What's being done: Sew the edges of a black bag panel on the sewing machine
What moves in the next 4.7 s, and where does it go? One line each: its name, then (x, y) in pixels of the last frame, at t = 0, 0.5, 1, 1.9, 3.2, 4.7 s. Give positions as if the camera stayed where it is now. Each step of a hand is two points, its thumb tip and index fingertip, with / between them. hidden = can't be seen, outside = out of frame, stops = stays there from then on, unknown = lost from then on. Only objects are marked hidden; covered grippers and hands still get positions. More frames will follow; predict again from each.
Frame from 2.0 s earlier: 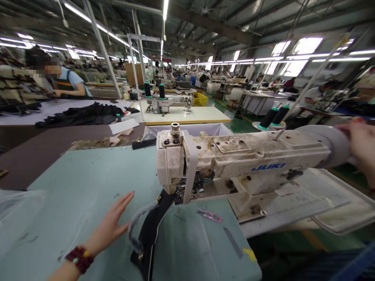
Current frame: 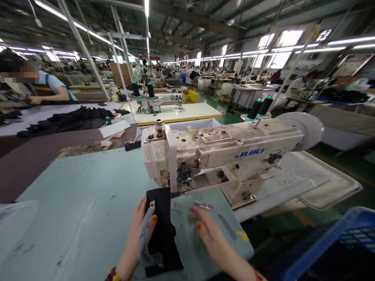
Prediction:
black bag panel with wrapped handle: (161, 230) (158, 235) (167, 238) (168, 238) (166, 226) (165, 220)
left hand: (152, 213)/(148, 198) (153, 218)/(162, 209) (159, 229)/(166, 213) (164, 223)/(169, 209) (163, 208)/(168, 198) (165, 193)/(172, 193)
right hand: (202, 219)/(195, 206) (167, 219)/(169, 235) (172, 222)/(180, 237) (173, 224)/(178, 239) (170, 206)/(174, 221) (171, 194)/(170, 207)

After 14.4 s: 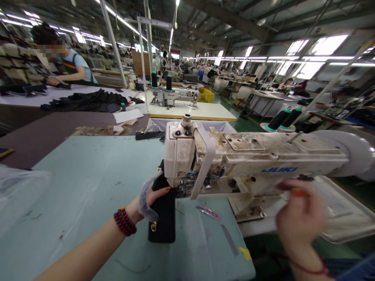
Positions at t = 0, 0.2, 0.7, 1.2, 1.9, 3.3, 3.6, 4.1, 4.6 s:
left hand: (172, 188)/(173, 175) (173, 188)/(175, 177) (172, 192)/(177, 186) (172, 192)/(178, 184) (174, 190)/(178, 180) (170, 189)/(174, 183) (179, 217)/(173, 197) stops
right hand: (292, 189)/(279, 176) (187, 210)/(182, 216) (171, 199)/(171, 212) (172, 199)/(173, 212) (173, 196)/(174, 210) (182, 205)/(182, 219) (188, 200)/(188, 210) (184, 200)/(189, 213) (184, 199)/(192, 211)

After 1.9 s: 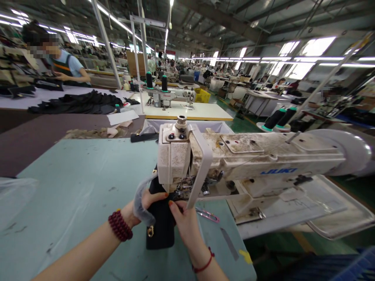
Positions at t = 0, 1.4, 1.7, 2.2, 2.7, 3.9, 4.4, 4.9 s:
left hand: (171, 195)/(175, 184) (167, 193)/(171, 187) (177, 223)/(170, 201) (178, 227)/(171, 204) (176, 224)/(170, 203) (171, 200)/(172, 190) unknown
right hand: (170, 202)/(172, 215) (180, 211)/(180, 225) (185, 205)/(186, 215) (182, 205)/(187, 219) (182, 204)/(190, 217) (177, 202)/(179, 214) (174, 203)/(177, 217) (173, 205)/(172, 222)

